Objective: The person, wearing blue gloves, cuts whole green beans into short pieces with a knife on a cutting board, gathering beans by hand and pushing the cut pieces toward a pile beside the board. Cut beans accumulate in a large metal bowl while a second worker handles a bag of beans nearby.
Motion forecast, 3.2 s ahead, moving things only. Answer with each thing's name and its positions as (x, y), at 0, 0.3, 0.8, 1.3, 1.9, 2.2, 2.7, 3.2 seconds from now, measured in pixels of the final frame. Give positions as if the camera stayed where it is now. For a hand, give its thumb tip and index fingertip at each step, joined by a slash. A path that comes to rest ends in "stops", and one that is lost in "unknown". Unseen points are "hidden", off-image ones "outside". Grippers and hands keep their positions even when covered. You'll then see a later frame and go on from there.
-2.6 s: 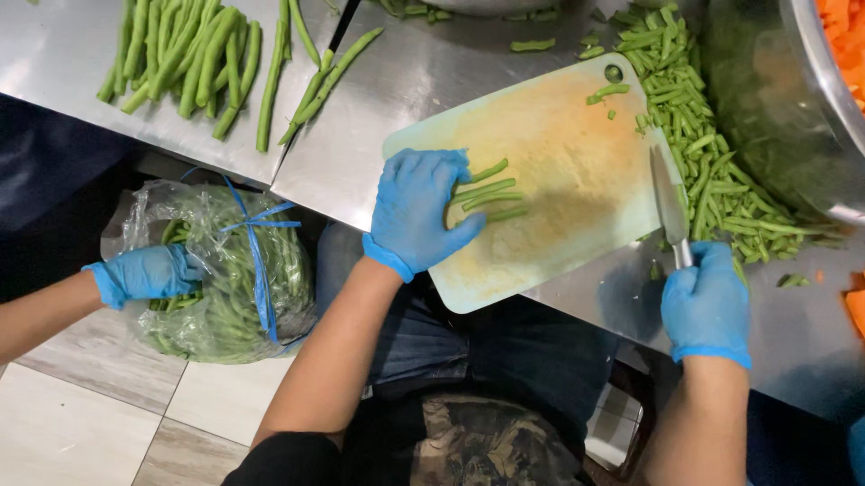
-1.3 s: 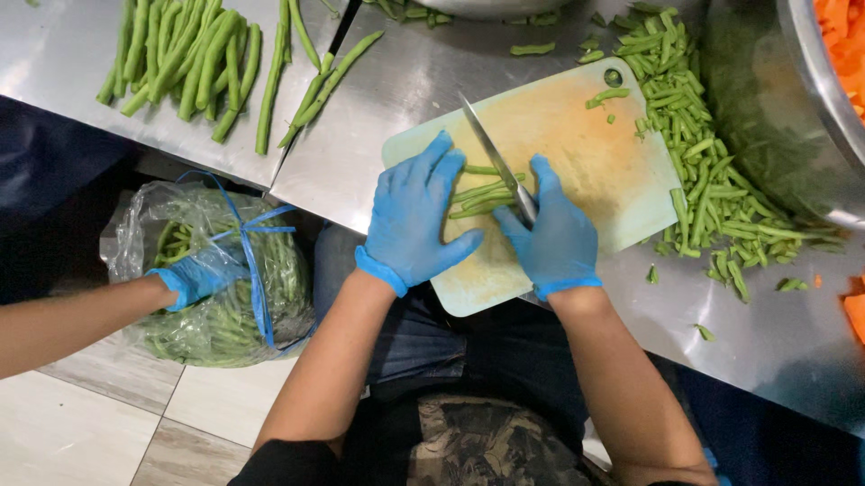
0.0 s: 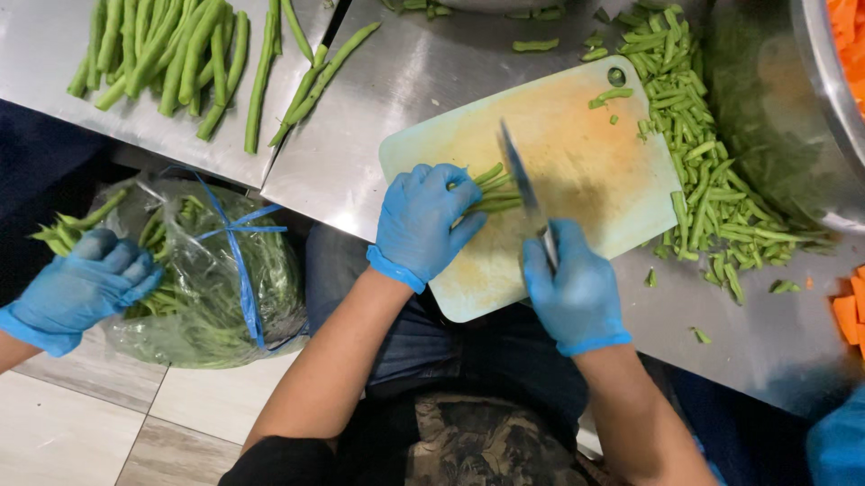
steel kitchen knife: (531, 209) (526, 190) (511, 208) (507, 233) (479, 203) (499, 203) (473, 166) (489, 145)
small bunch of green beans: (484, 193) (479, 190) (475, 192) (473, 191) (464, 187) (459, 173) (446, 172) (449, 208)
left hand: (479, 219)/(473, 201) (479, 216)/(472, 175) (477, 216)/(461, 188) (475, 216)/(464, 185) (468, 211)/(452, 183) (453, 180)/(442, 157) (442, 185)/(433, 170) (464, 218)/(448, 210)
right hand: (530, 243)/(542, 229) (519, 224)/(517, 196) (516, 245)/(525, 234) (517, 270)/(534, 272) (490, 235)/(499, 229) (510, 237)/(521, 233) (473, 207)/(488, 159) (482, 169)/(493, 161)

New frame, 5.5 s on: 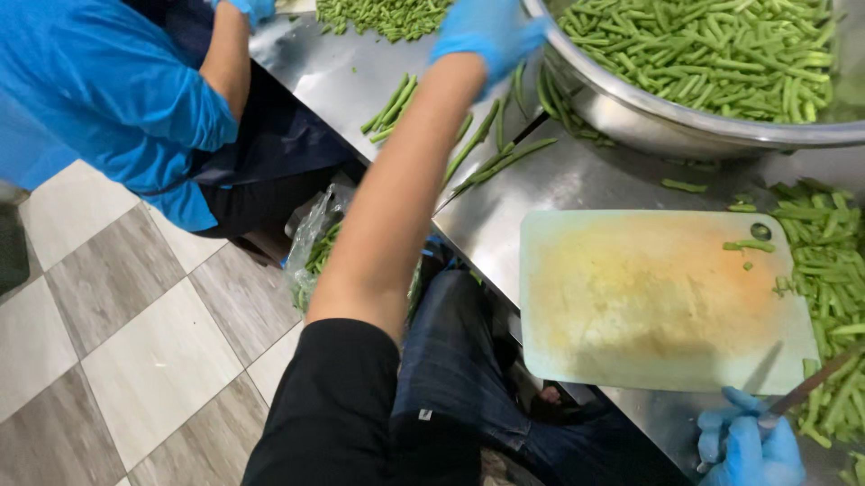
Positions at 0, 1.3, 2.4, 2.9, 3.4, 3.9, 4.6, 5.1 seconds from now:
steel kitchen knife: (800, 392) (767, 363) (733, 326) (742, 318) (752, 320) (739, 328) (698, 338) (691, 322)
large bunch of green beans: hidden (662, 271) (661, 312) (665, 314) (669, 308) (670, 316) (649, 313) (644, 315)
left hand: (554, 26)/(529, 14) (631, 279)/(642, 256) (624, 335)/(652, 281) (638, 351)/(666, 277) (651, 362)/(660, 265) (654, 357)/(670, 268) (631, 349)/(628, 270) (630, 351)/(625, 283)
right hand: (742, 419)/(733, 406) (717, 407)/(713, 388) (667, 343)/(695, 330) (673, 345)/(707, 324) (704, 343)/(718, 338) (686, 349)/(703, 342) (652, 389)/(664, 389) (651, 397)/(668, 407)

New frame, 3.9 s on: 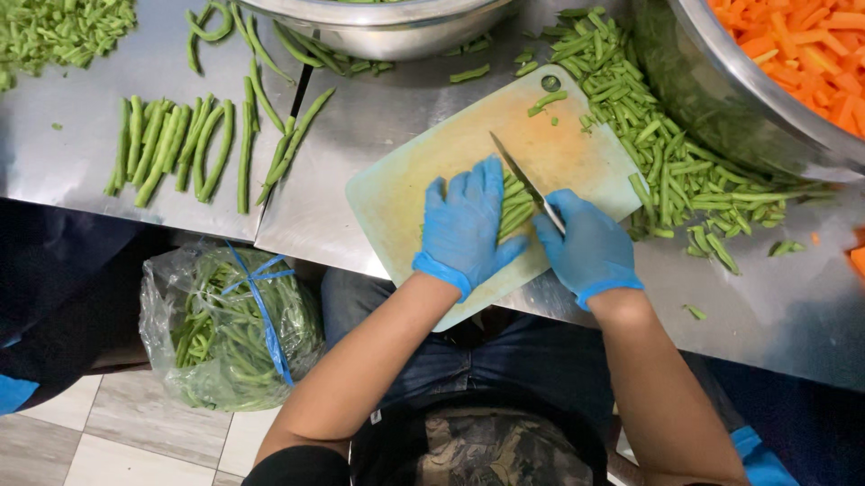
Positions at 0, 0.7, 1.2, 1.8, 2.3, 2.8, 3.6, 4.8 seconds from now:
steel kitchen knife: (538, 200) (513, 235) (507, 229) (509, 235) (619, 210) (601, 201) stops
large bunch of green beans: (506, 205) (490, 213) (492, 217) (493, 213) (439, 207) stops
handful of cut green bean pieces: hidden hidden hidden (508, 195) (508, 195) (508, 195) (494, 225) hidden
left hand: (519, 242)/(488, 159) (499, 247)/(458, 180) (501, 248)/(465, 191) (500, 248)/(462, 194) (452, 222)/(423, 186) stops
right hand: (538, 220)/(549, 205) (530, 272)/(539, 264) (532, 279)/(549, 277) (542, 290)/(547, 281) (629, 245)/(647, 237) (551, 237)/(549, 231) (497, 230)/(498, 211) outside

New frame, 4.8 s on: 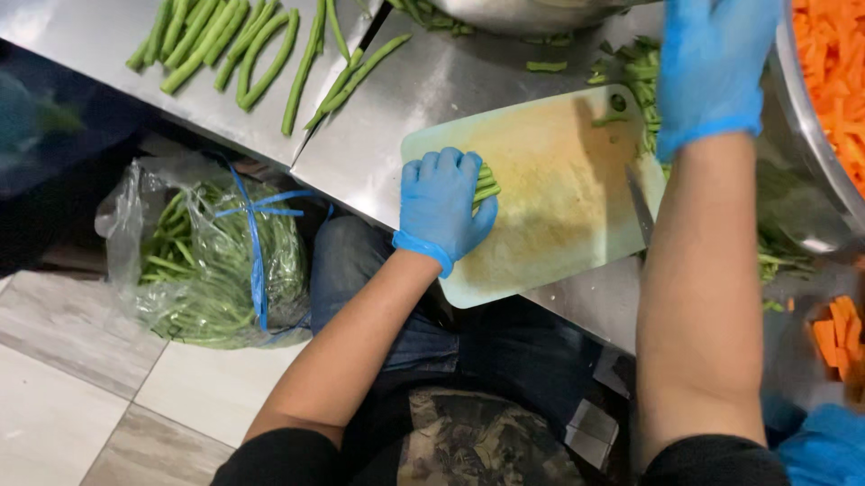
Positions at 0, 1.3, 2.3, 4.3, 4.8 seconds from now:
large bunch of green beans: (482, 185) (540, 207) (544, 203) (469, 123) (513, 186)
left hand: (488, 201)/(474, 165) (470, 208)/(463, 133) (507, 216)/(506, 202) (474, 150)/(452, 167) (489, 202)/(489, 185)
right hand: outside (557, 236)/(540, 173) (561, 228)/(559, 180) (608, 47)/(605, 7) (584, 234)/(576, 220)

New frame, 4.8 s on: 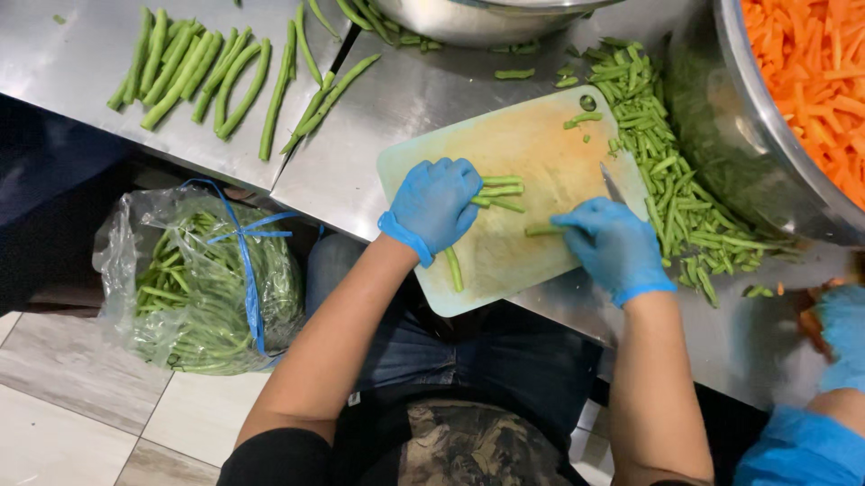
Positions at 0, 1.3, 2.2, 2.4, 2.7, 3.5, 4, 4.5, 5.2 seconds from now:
steel kitchen knife: (615, 192) (615, 192) (615, 192) (615, 192) (615, 192) (625, 236) (543, 238) (521, 244) (499, 236)
large bunch of green beans: (492, 192) (503, 209) (500, 205) (498, 207) (494, 214) stops
left hand: (472, 209)/(470, 193) (495, 20)/outside (476, 243)/(483, 169) (480, 248)/(488, 172) (485, 236)/(482, 196) (448, 220)/(462, 191) (456, 218)/(453, 206) (476, 231)/(464, 207) (485, 243)/(476, 218)
right hand: (568, 233)/(559, 220) (512, 221)/(520, 163) (548, 204)/(546, 151) (558, 201)/(529, 148) (565, 204)/(539, 151) (620, 279)/(627, 260) (542, 278)/(551, 255) (526, 285)/(535, 260) (512, 284)/(516, 273)

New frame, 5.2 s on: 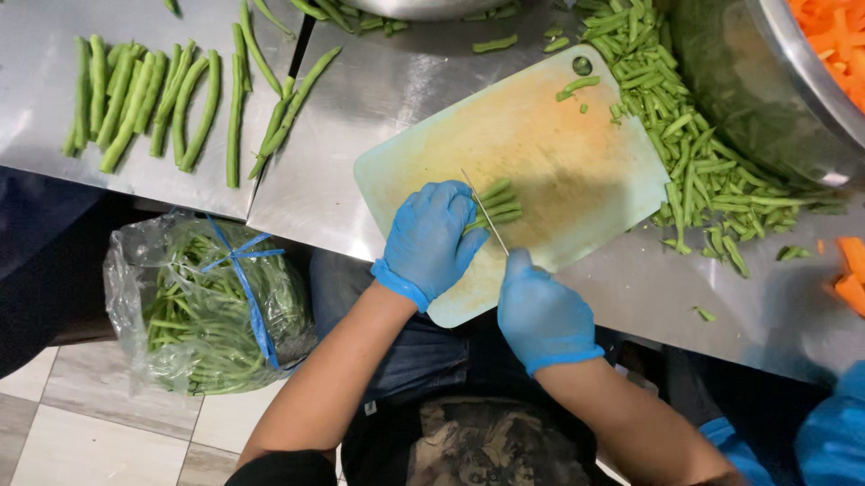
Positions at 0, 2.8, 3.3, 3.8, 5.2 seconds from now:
steel kitchen knife: (495, 232) hidden (659, 173) (636, 191) (630, 192)
bunch of whole green beans: (118, 94) (118, 94) (119, 58) (103, 31) (465, 152)
left hand: (482, 236)/(470, 211) (167, 269)/(162, 273) (150, 62)/(32, 35) (141, 58)/(107, 47) (478, 163)/(485, 148)

